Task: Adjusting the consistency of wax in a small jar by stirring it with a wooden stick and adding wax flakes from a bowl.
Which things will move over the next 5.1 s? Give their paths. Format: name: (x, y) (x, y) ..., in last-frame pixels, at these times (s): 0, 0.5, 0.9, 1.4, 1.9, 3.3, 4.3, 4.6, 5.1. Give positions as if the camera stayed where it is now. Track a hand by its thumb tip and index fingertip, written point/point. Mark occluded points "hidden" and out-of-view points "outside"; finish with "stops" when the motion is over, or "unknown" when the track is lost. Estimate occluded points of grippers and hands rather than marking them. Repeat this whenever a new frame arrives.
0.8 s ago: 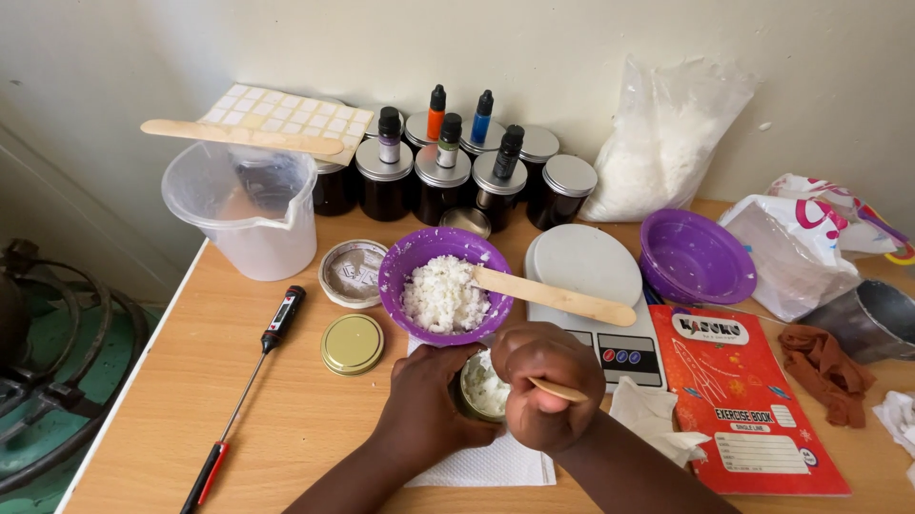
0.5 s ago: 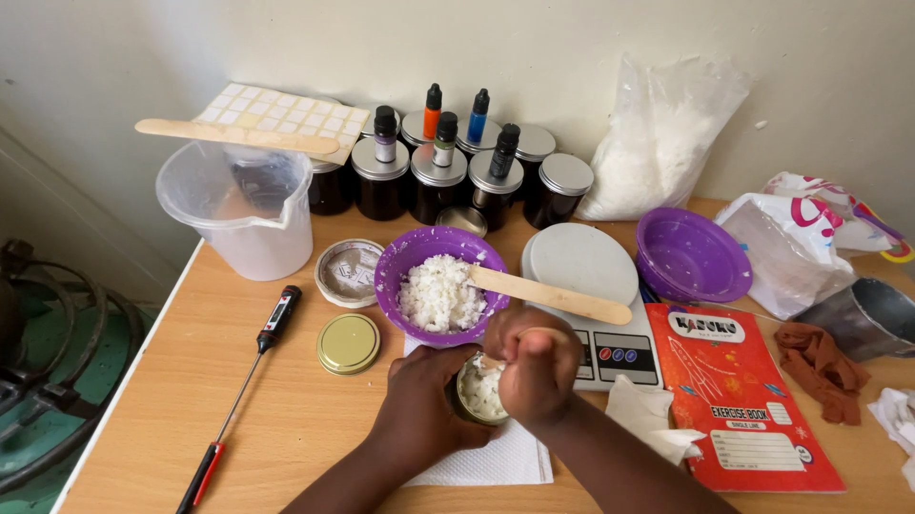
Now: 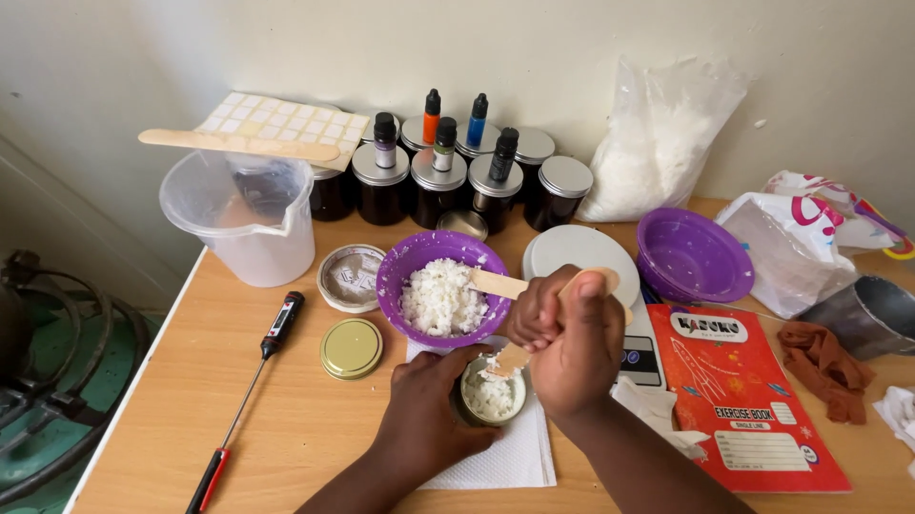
wooden stirring stick: (549, 323) (554, 320) (542, 323) (532, 336) (539, 347) hidden (359, 205) (415, 191) (404, 176)
wooden stirring stick: (543, 296) (543, 296) (543, 296) (543, 296) (543, 296) (543, 296) (507, 249) (481, 233) (497, 252)
left hand: (497, 439)/(489, 350) (494, 434)/(492, 343) (512, 443)/(487, 333) (537, 438)/(488, 347) (542, 442)/(481, 347) (463, 279)/(463, 261) (340, 154)/(369, 159) (411, 134)/(437, 154) (400, 112)/(425, 137)
right hand: (586, 282)/(545, 328) (603, 278)/(557, 317) (570, 287)/(534, 331) (539, 330)/(519, 367) (574, 328)/(535, 379) (462, 315)/(446, 245) (541, 257)/(513, 252) (521, 235)/(481, 231) (527, 243)/(503, 257)

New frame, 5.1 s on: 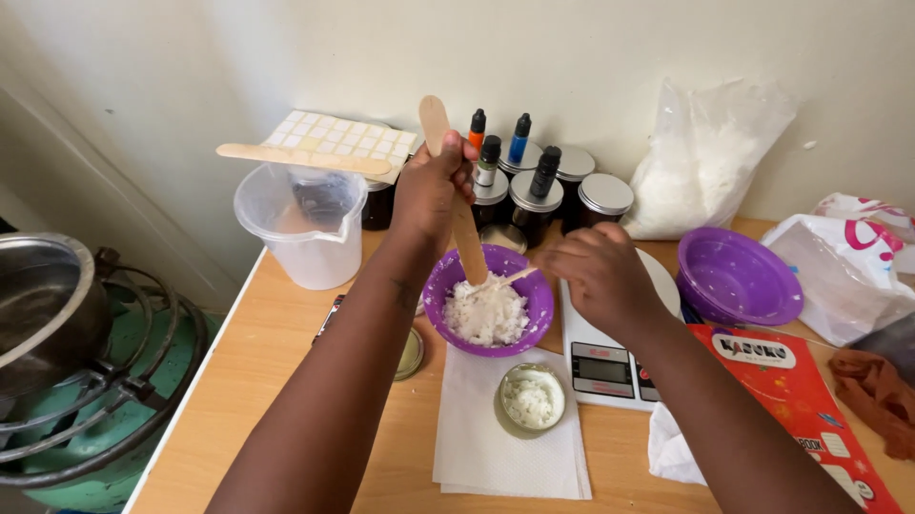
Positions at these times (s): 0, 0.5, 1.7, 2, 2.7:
wooden stirring stick: (453, 193) (437, 202) (441, 206) (433, 201) (469, 183)
wooden stirring stick: (539, 267) (545, 273) (529, 244) (525, 269) (516, 282)
left hand: (453, 133)/(475, 157) (435, 121)/(457, 173) (435, 132)/(426, 191) (409, 119)/(412, 178) (511, 156)/(504, 177)
right hand: (568, 260)/(544, 272) (554, 271)/(536, 282) (561, 234)/(524, 247) (527, 263)/(511, 275) (532, 255)/(520, 220)

